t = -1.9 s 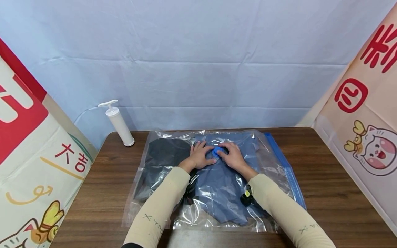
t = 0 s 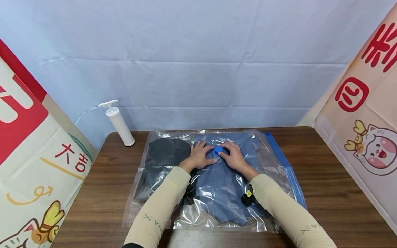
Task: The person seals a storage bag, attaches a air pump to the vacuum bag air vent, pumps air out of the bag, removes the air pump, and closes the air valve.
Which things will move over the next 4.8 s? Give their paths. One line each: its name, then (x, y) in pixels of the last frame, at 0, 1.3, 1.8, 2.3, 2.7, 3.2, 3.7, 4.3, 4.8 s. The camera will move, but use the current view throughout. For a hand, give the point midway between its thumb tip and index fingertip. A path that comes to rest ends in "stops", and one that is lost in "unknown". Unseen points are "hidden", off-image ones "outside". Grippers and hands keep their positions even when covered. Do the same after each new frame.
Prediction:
small round blue valve cap: (219, 149) (231, 143) (239, 146) (246, 147) (252, 147) (276, 151) (302, 153) (312, 161) (311, 164)
right hand: (224, 149) (236, 143) (242, 147) (249, 147) (256, 147) (278, 150) (303, 153) (315, 161) (314, 164)

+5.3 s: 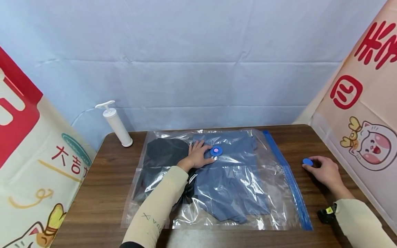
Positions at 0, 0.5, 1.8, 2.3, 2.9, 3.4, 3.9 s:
left hand: (218, 153) (218, 152) (196, 137) (161, 137) (121, 136) (117, 122) (120, 120)
right hand: (311, 162) (312, 162) (291, 149) (281, 152) (270, 154) (251, 157) (242, 166)

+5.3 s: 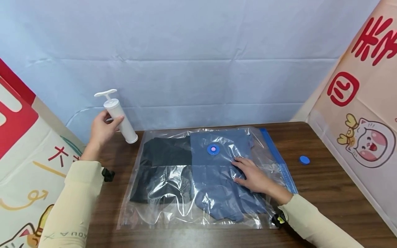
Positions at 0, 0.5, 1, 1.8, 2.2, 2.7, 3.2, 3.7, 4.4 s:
white hand air pump: (120, 119) (142, 113) (163, 112) (192, 115) (203, 117) (213, 124) (215, 128) stops
left hand: (125, 113) (147, 108) (168, 108) (198, 111) (210, 113) (220, 119) (222, 123) stops

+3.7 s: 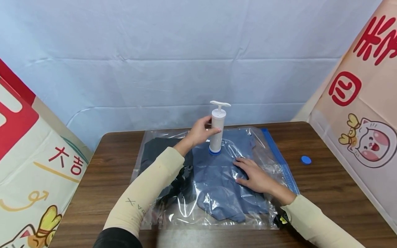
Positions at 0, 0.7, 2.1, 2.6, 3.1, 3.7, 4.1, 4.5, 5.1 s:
left hand: (224, 124) (222, 126) (223, 131) (221, 136) stops

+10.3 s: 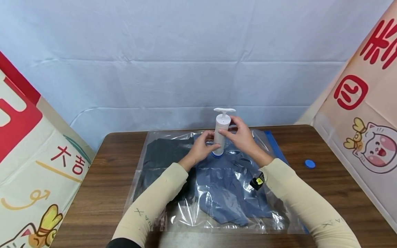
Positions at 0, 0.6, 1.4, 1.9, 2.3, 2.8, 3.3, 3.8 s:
right hand: (226, 123) (226, 124) (226, 124) (227, 120) (227, 119) (229, 119) (226, 110) (224, 116)

